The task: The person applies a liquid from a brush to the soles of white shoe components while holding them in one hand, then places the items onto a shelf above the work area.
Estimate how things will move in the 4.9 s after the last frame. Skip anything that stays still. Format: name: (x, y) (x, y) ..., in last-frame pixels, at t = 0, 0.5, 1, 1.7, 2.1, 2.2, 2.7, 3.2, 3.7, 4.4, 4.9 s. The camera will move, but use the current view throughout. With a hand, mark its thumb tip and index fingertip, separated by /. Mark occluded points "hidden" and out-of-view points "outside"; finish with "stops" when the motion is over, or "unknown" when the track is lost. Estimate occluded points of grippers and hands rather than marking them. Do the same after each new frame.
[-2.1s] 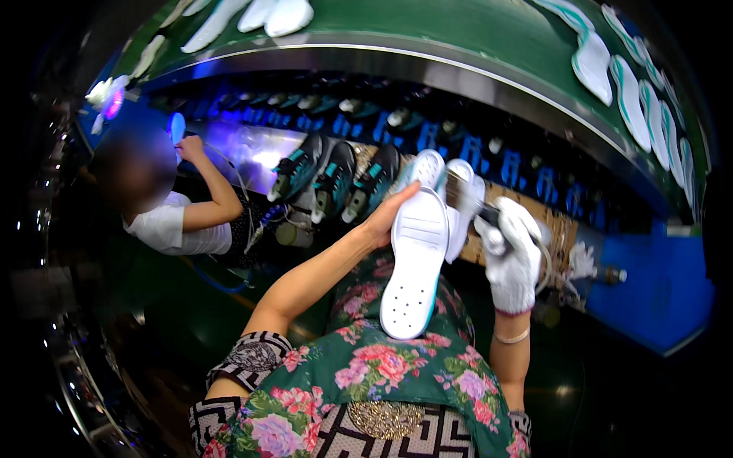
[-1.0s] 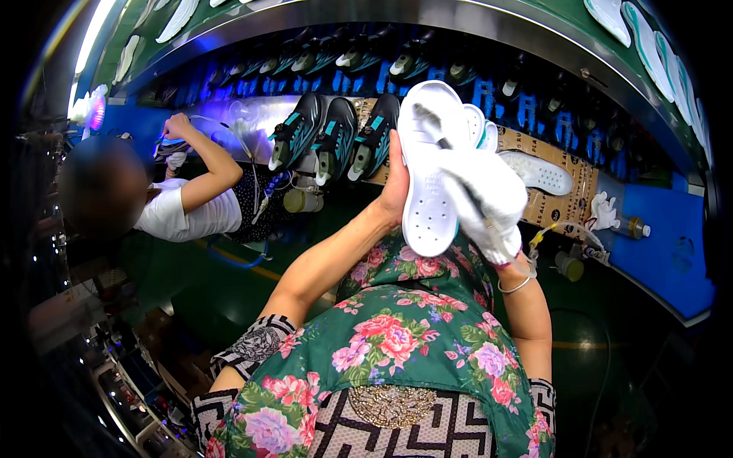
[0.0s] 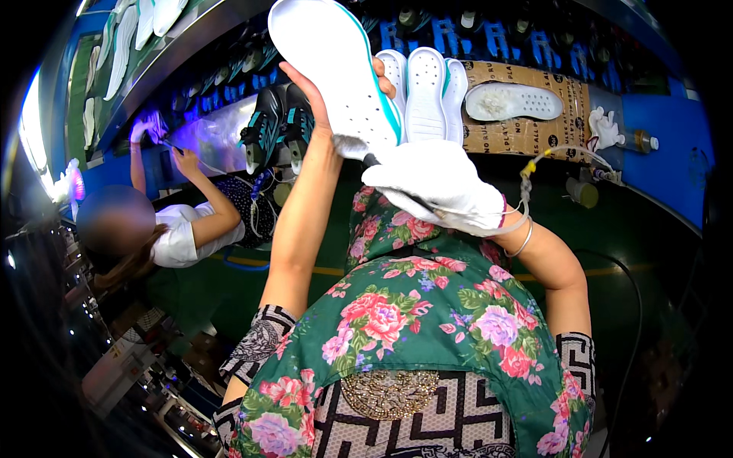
brush with feed tube: (403, 190) (417, 184) (418, 156) (420, 15) (428, 78) (429, 80) (398, 125) (420, 97) (405, 150) (416, 165) (484, 78)
white sole with teal trim: (338, 78) (376, 75) (388, 66) (346, 36) (394, 105) (405, 109) (384, 88) (361, 68) (361, 52) (431, 54) (420, 76)
left hand: (276, 70)/(365, 48) (326, 28)/(413, 49) (369, 4)/(414, 33) (293, 58)/(365, 11) (349, 113)/(411, 86) (361, 116)/(414, 94) (343, 105)/(403, 76) (316, 76)/(387, 47) (300, 54)/(397, 33) (348, 22)/(430, 33) (377, 57)/(438, 59)
right hand: (392, 183)/(379, 175) (392, 185)/(377, 172) (401, 155)/(393, 143) (460, 10)/outside (418, 86)/(416, 56) (419, 95)/(413, 67) (402, 122)/(393, 102) (407, 116)/(400, 100) (401, 150)/(390, 139) (409, 169)/(401, 154) (481, 78)/(478, 61)

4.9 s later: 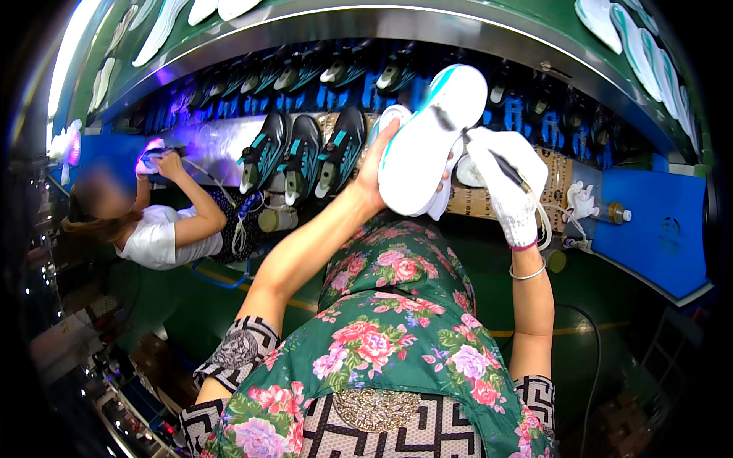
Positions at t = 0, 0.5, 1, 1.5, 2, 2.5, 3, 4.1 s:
brush with feed tube: (483, 151) (528, 185) (521, 194) (517, 195) (515, 194) (516, 196) (514, 184) (508, 179)
white sole with teal trim: (429, 140) (435, 100) (509, 20) outside stops
white sole with teal trim: hidden hidden (414, 168) (420, 156) (443, 92) (466, 20) outside outside
white sole with teal trim: hidden hidden (397, 161) (397, 161) (397, 161) (397, 161) (416, 149) outside
left hand: (396, 114)/(446, 126) (339, 128)/(453, 89) (471, 110)/(466, 82) (434, 136)/(412, 80) outside (449, 97)/(449, 56) (398, 137)/(394, 106) outside
right hand: (480, 151)/(482, 135) (541, 195)/(540, 180) (534, 200)/(531, 189) (531, 197)/(526, 190) (527, 200)/(525, 188) (529, 199)/(524, 192) (529, 190)/(523, 183) (525, 181)/(517, 176)

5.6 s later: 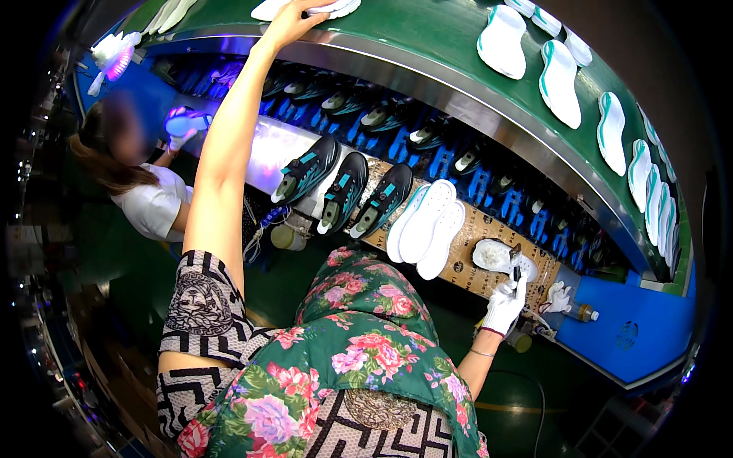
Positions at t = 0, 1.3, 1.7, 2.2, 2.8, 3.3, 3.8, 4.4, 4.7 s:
stacked pair of white soles: (330, 7) outside (316, 127) (321, 174) stops
white sole with teal trim: (427, 221) (427, 221) (427, 221) (427, 221) (425, 212) (424, 216) (421, 202) (418, 18) (416, 21)
left hand: (328, 13)/outside (327, 24)/(333, 7) (297, 189)/(300, 174) (302, 218)/(297, 197) (417, 241)/(407, 199) (419, 237)/(407, 202) (408, 204)/(407, 201) (432, 37)/(424, 4) (307, 12)/(277, 4)
right hand: (530, 277)/(521, 272) (531, 272)/(527, 266) (533, 266)/(529, 259) (529, 264)/(526, 256) (526, 271)/(518, 264) (519, 268)/(514, 262) (524, 272)/(520, 266) stops

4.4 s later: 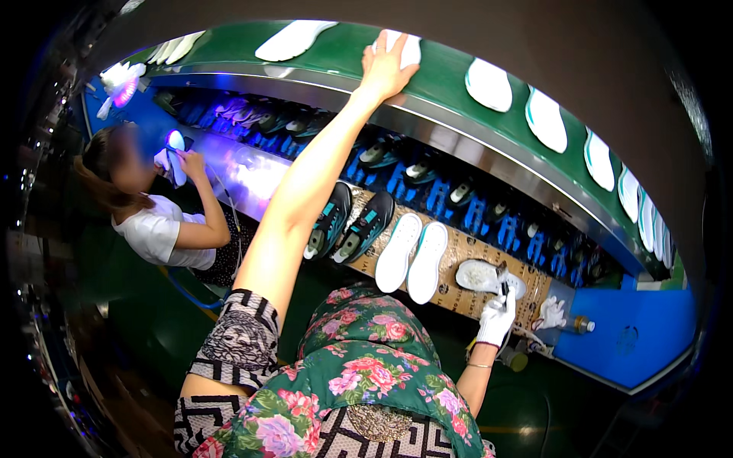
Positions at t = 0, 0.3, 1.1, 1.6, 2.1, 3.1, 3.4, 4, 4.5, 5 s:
brush with feed tube: (504, 287) (506, 285) (511, 276) (458, 266) (451, 261) (430, 268) (420, 274) (413, 281) (398, 295) (412, 298)
white sole with teal trim: (397, 252) (397, 252) (374, 279) (408, 278) (416, 273) (388, 232) (374, 205) (379, 196) (412, 213) (423, 243)
left hand: (412, 68)/(404, 35) (292, 45)/(264, 37) (379, 204)/(391, 209) (387, 243)/(442, 273) (402, 248)/(442, 255) (367, 209)/(419, 217) (355, 193)/(429, 230) (365, 170)/(422, 210) (399, 167)/(445, 201) (454, 219)/(440, 233)
right hand: (517, 290)/(508, 286) (517, 287)/(510, 284) (525, 280)/(520, 272) (454, 274)/(459, 262) (441, 270)/(442, 254) (425, 280)/(425, 265) (407, 289)/(407, 275) (404, 289)/(403, 280) (391, 304)/(388, 293) (396, 300)/(394, 281)

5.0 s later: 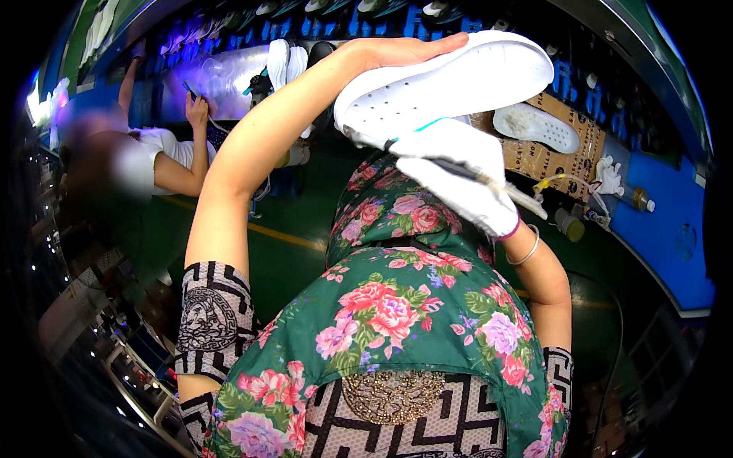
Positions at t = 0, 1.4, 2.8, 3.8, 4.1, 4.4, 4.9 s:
brush with feed tube: (433, 160) (500, 104) (454, 97) (462, 115) (454, 124) (457, 130) (436, 156)
white sole with teal trim: (441, 87) (427, 82) (433, 86) (405, 41) (386, 37) (399, 35) (408, 50)
left hand: (469, 40)/(458, 67) (413, 70)/(436, 69) (389, 93)/(447, 80) (349, 55)/(447, 35) (336, 49)/(431, 30) (330, 43)/(435, 26) (336, 21)/(464, 44)
right hand: (410, 167)/(398, 139) (475, 98)/(479, 86) (443, 119)/(446, 87) (440, 128)/(448, 91) (433, 131)/(431, 107) (442, 138)/(438, 121) (427, 161)/(424, 143)

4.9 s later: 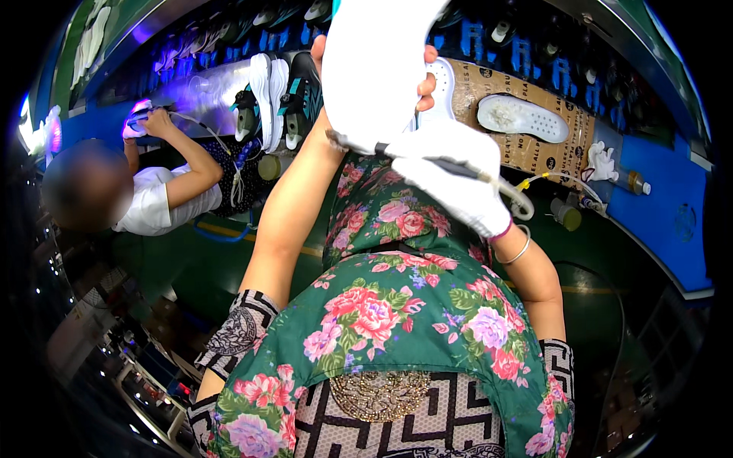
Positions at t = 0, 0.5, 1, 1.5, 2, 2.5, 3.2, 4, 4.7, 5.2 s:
brush with feed tube: (412, 158) (432, 139) (426, 158) (395, 162) (405, 148) (486, 56) (404, 135) (537, 111) (557, 137) (555, 139)
white sole with teal trim: (376, 57) (419, 51) (457, 64) (429, 37) (403, 27) (408, 79) (360, 38) outside outside hidden
left hand: (304, 38)/(431, 44) (323, 22)/(449, 60) (321, 20)/(446, 58) (317, 18)/(443, 57) (316, 17)/(428, 26) (350, 67)/(431, 75) (292, 46)/(387, 29) (127, 18)/outside unknown
right hand: (404, 164)/(399, 147) (422, 148)/(417, 129) (412, 167)/(403, 146) (388, 172)/(377, 157) (392, 152)/(387, 136) (477, 63)/(474, 43) (390, 139)/(386, 126) (554, 110)/(540, 98) (570, 141)/(560, 127) (569, 144)/(558, 136)

